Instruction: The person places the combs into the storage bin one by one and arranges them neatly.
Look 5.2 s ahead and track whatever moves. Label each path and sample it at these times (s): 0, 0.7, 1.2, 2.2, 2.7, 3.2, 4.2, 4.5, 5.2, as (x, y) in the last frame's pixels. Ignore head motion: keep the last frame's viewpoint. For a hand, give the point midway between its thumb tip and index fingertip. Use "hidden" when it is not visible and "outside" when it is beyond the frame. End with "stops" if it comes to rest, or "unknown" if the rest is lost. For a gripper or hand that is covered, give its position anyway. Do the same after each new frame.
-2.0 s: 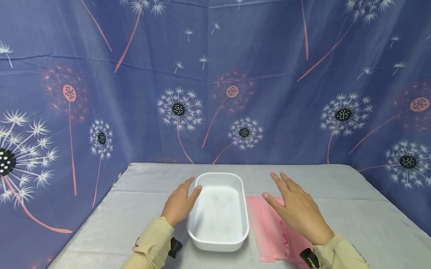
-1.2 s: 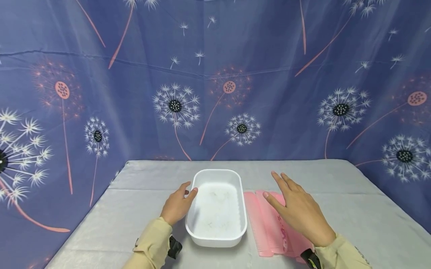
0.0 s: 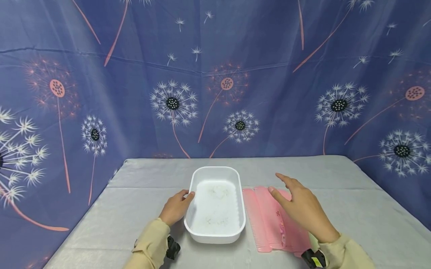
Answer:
pink comb with floral print: (274, 219) (274, 219) (274, 219) (274, 219) (272, 219) (271, 218) (269, 215) (267, 214) (264, 208)
right hand: (277, 182) (280, 186) (277, 192) (274, 201) (272, 208) (271, 207) (272, 204) (273, 203) (270, 196)

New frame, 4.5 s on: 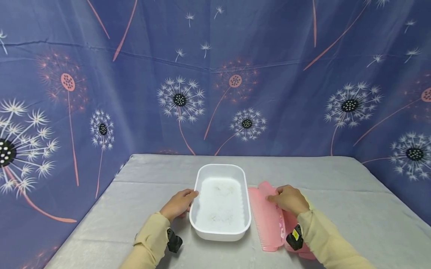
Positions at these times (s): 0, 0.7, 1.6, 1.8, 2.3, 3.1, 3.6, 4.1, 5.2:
pink comb with floral print: (273, 214) (271, 208) (261, 191) (254, 189) (231, 188) (213, 197) (206, 200) (207, 203) (211, 205)
right hand: (279, 203) (277, 195) (265, 179) (258, 176) (236, 176) (221, 186) (214, 191) (214, 194) (216, 186)

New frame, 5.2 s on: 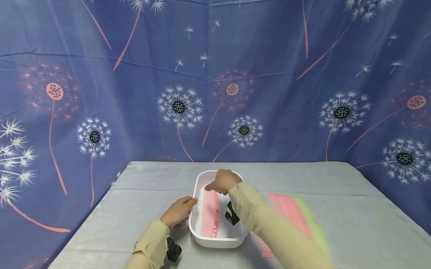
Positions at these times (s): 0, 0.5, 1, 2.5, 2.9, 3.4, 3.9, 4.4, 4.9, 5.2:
plain pink comb: (264, 247) (264, 247) (264, 247) (264, 247) (264, 247) (264, 247) (262, 222) stops
right hand: (215, 192) (226, 184) (242, 176) (264, 196) (265, 203) (264, 207) stops

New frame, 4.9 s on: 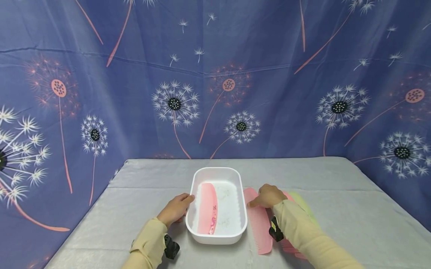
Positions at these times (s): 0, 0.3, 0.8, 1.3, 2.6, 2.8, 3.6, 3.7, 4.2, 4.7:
plain pink comb: (259, 221) (258, 222) (257, 221) (258, 214) (242, 191) (236, 193) (225, 203) (225, 204) (226, 207) (228, 210)
right hand: (259, 205) (259, 204) (260, 204) (260, 196) (244, 175) (241, 177) (230, 190) stops

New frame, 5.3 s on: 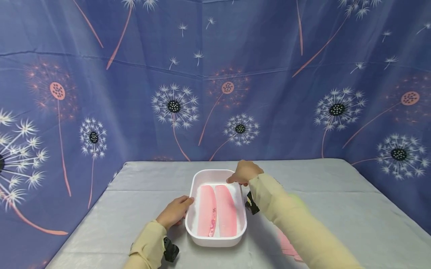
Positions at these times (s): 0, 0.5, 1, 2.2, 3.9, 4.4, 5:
plain pink comb: (290, 208) (290, 208) (290, 208) (290, 208) (294, 226) stops
right hand: (237, 185) (248, 179) (256, 180) (279, 184) (295, 210) (295, 211) (293, 204)

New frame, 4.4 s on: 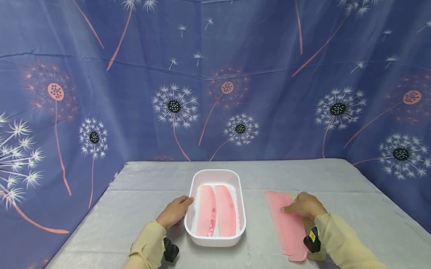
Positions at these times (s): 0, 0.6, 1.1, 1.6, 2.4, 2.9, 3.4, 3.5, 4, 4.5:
plain pink comb: (292, 226) (292, 224) (290, 222) (285, 216) (265, 202) (251, 193) (237, 193) (234, 192) (219, 198) (211, 203)
right hand: (295, 211) (293, 204) (291, 203) (286, 194) (268, 180) (253, 173) (240, 172) (237, 172) (224, 180) (218, 186)

